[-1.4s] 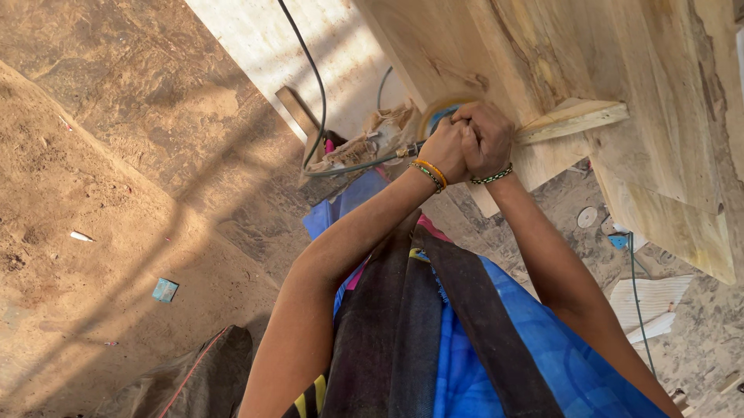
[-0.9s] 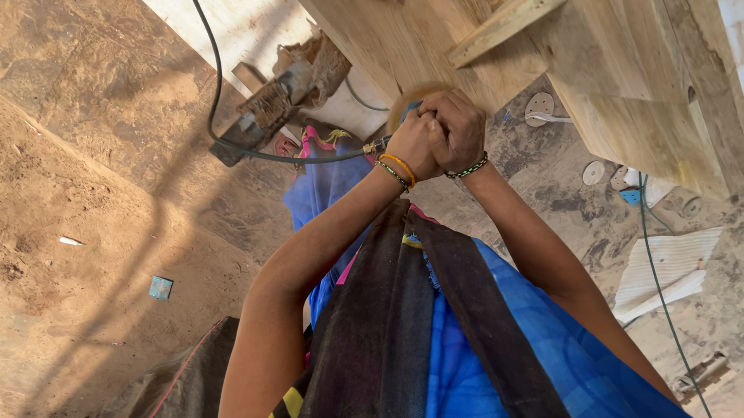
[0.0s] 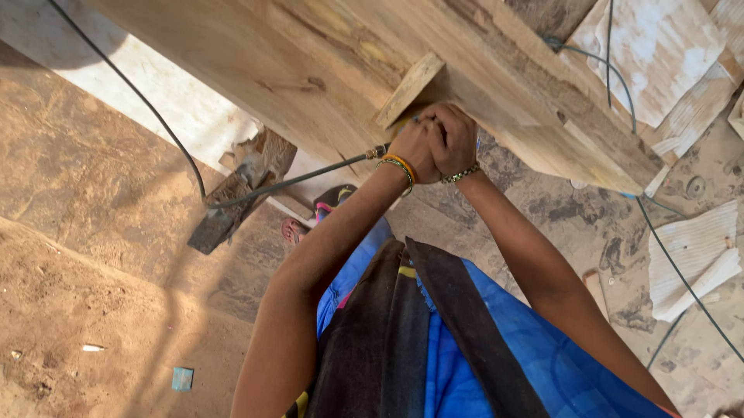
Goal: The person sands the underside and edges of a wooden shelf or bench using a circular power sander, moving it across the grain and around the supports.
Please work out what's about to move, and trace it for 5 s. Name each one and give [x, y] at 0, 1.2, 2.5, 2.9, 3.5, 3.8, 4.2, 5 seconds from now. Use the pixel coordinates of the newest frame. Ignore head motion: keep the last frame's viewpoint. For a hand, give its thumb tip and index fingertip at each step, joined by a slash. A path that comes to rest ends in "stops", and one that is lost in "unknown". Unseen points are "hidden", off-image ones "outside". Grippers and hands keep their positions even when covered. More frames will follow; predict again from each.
round pneumatic sander with hose: [423, 135] [383, 138] [254, 30] outside [274, 42] [286, 39] [301, 48] [288, 21]
left hand: [439, 161]/[441, 138] [380, 167]/[379, 147] [288, 39]/[273, 12] outside [297, 51]/[284, 24] [305, 52]/[294, 29] [318, 63]/[307, 39] [312, 40]/[297, 18]
right hand: [428, 123]/[425, 118] [374, 138]/[372, 132] [234, 2]/[231, 4] outside [246, 12]/[249, 9] [260, 16]/[267, 14] [276, 27]/[280, 25] outside

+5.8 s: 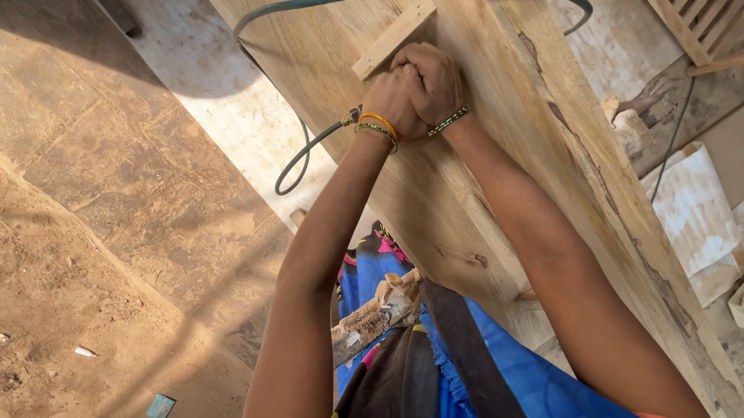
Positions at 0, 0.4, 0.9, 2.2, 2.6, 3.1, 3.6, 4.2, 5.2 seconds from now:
round pneumatic sander with hose: [413, 93] [409, 88] [456, 135] [460, 174] [418, 134] [364, 84] [370, 85] [478, 151] [455, 147]
left hand: [429, 105]/[420, 87] [439, 102]/[431, 86] [471, 156]/[468, 136] [479, 192]/[476, 178] [439, 158]/[433, 136] [392, 93]/[384, 80] [398, 103]/[385, 85] [500, 173]/[499, 157] [478, 170]/[476, 150]
right hand: [403, 66]/[401, 68] [413, 65]/[407, 66] [459, 120]/[451, 116] [472, 162]/[467, 159] [421, 120]/[416, 117] [359, 59]/[358, 62] [362, 66]/[358, 66] [487, 138]/[480, 135] [466, 134]/[460, 131]

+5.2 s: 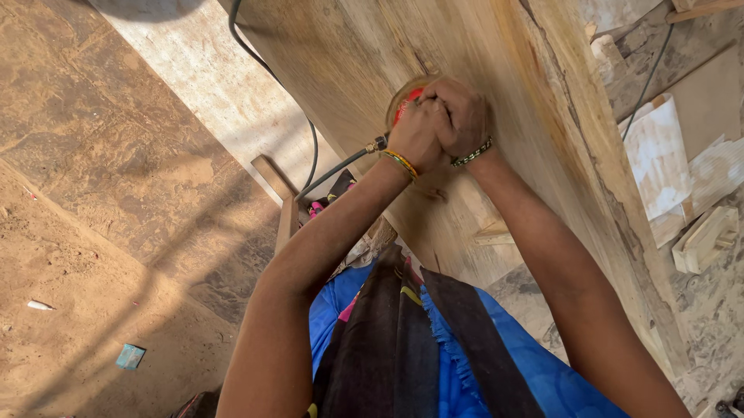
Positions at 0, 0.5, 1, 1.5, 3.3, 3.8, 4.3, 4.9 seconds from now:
round pneumatic sander with hose: [423, 111] [356, 58] [368, 52] [449, 133] [341, 85] [432, 147] [380, 138] [290, 83]
left hand: [447, 140]/[447, 117] [391, 78]/[379, 54] [400, 72]/[391, 53] [470, 157]/[471, 140] [371, 101]/[363, 76] [455, 166]/[455, 152] [405, 164]/[405, 139] [328, 96]/[315, 74]
right hand: [436, 97]/[430, 94] [362, 44]/[353, 44] unknown

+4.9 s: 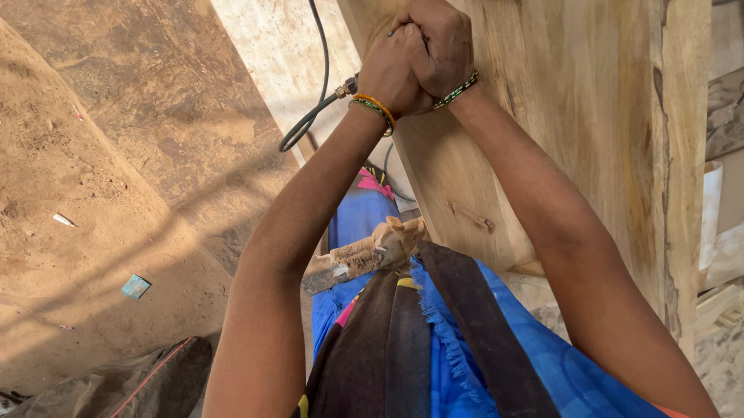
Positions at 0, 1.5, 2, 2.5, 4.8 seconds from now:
round pneumatic sander with hose: [409, 56] outside outside outside outside
left hand: [437, 79]/[431, 52] outside outside outside outside

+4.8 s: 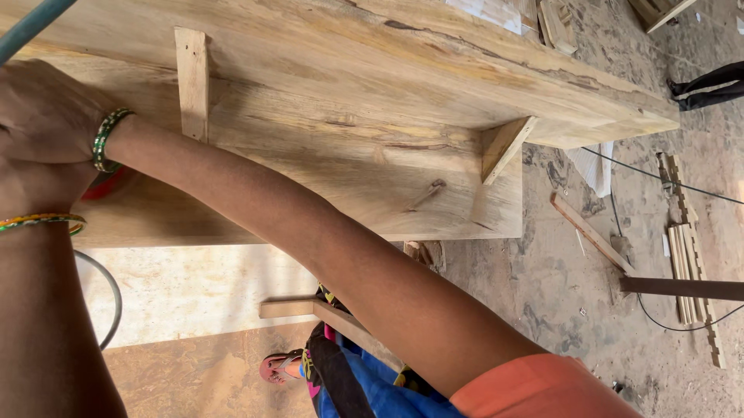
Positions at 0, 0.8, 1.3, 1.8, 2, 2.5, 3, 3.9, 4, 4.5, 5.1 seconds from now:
round pneumatic sander with hose: [70, 151] [65, 148] [63, 159] [42, 263] [53, 298] [70, 254] [29, 269] [86, 250] [113, 247] [149, 253] [206, 251]
left hand: [115, 131]/[69, 121] [96, 129]/[59, 120] [87, 138]/[58, 134] [68, 237]/[32, 235] [89, 235]/[57, 233] [119, 232]/[96, 226] [85, 247]/[57, 239] [107, 248]/[73, 232] [128, 244]/[100, 230] [175, 256]/[157, 229] [221, 257]/[205, 229]
right hand: outside/[5, 105] outside/[7, 119] outside outside outside/[3, 316] [16, 283]/[10, 271] outside [12, 273]/[26, 259] [47, 266]/[61, 256] [102, 266]/[113, 257] [166, 260]/[174, 254]

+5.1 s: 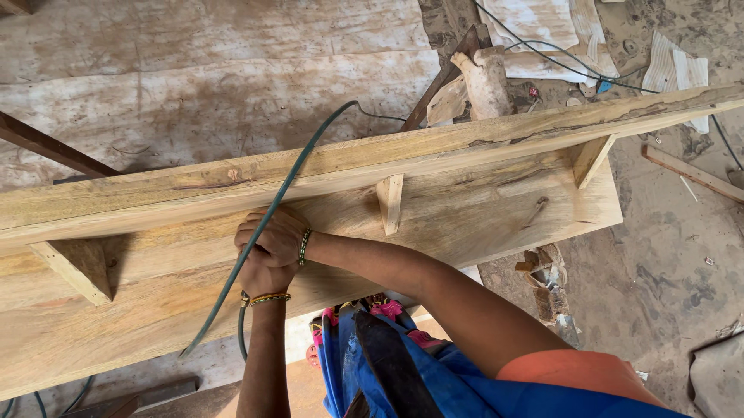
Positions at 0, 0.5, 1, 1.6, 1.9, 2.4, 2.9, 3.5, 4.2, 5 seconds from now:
round pneumatic sander with hose: [273, 242] [297, 230] [314, 221] [319, 219] [319, 216] [323, 215] [306, 222] [286, 213] [240, 214] [221, 211]
left hand: [289, 245]/[269, 226] [318, 233]/[299, 221] [336, 232]/[320, 217] [339, 227]/[328, 215] [341, 225]/[328, 211] [341, 223]/[327, 212] [328, 234]/[309, 219] [319, 226]/[293, 211] [268, 210]/[254, 202] [249, 199]/[238, 195]
right hand: [243, 253]/[249, 248] [275, 232]/[276, 231] [297, 224]/[296, 220] [307, 219]/[306, 214] [310, 214]/[308, 211] [308, 213]/[307, 211] [288, 220]/[287, 218] [269, 219]/[267, 217] [217, 213]/[221, 212] [185, 202]/[191, 203]

